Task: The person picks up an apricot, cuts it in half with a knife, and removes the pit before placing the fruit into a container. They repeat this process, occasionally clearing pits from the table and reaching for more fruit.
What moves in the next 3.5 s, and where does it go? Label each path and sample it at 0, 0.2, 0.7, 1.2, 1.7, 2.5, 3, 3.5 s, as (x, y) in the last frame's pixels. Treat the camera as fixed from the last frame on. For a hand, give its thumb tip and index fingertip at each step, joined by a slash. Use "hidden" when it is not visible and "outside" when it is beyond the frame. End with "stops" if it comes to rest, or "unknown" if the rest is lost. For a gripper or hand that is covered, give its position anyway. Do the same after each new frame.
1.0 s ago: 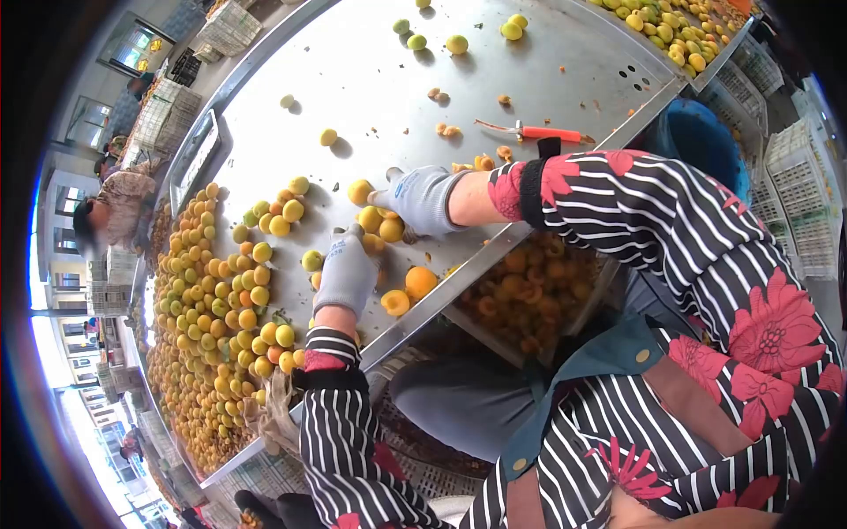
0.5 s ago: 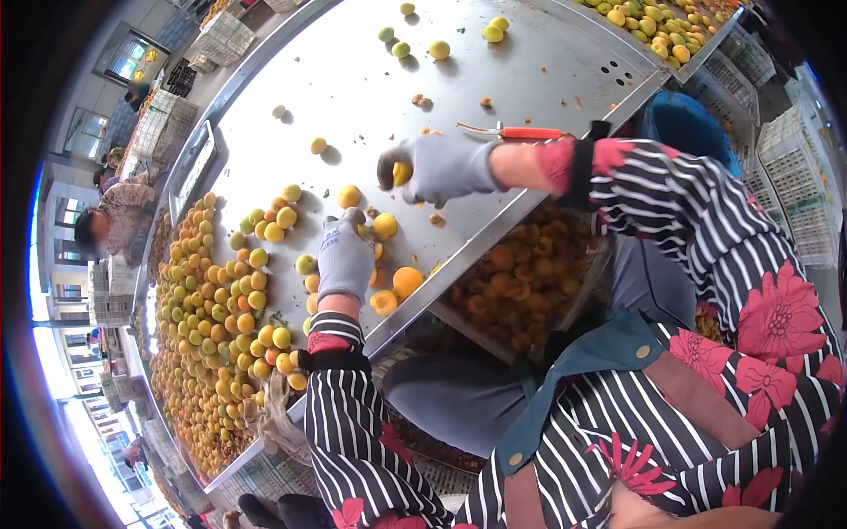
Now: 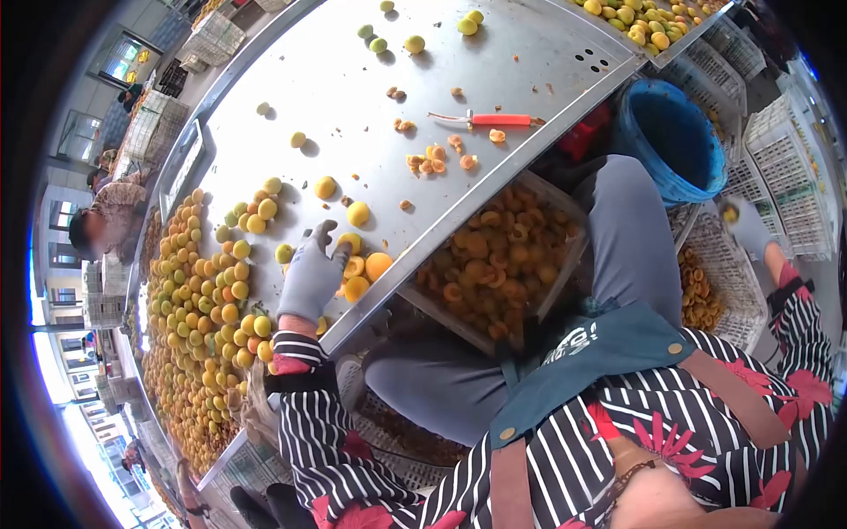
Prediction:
yellow apricot piece: (731, 214) (726, 303) hidden hidden hidden hidden hidden hidden
handful of apricot halves: (363, 262) (363, 253) (372, 256) (357, 259) (361, 246) (400, 139) (601, 185) (693, 233)
apricot half: hidden hidden hidden hidden hidden (355, 250) (506, 177) hidden
left hand: (349, 255)/(334, 224) (374, 268)/(335, 214) (345, 289)/(324, 250) (358, 275)/(338, 255) (362, 246)/(345, 239) (359, 248)/(344, 233) (552, 195)/(536, 141) (555, 235)/(534, 163)
right hand: (729, 226)/(723, 207) (731, 263)/(724, 240) (546, 186)/(511, 157) (363, 257)/(372, 238) (333, 218)/(350, 216) (401, 86)/(364, 125) (618, 147)/(573, 166) (723, 204)/(683, 221)

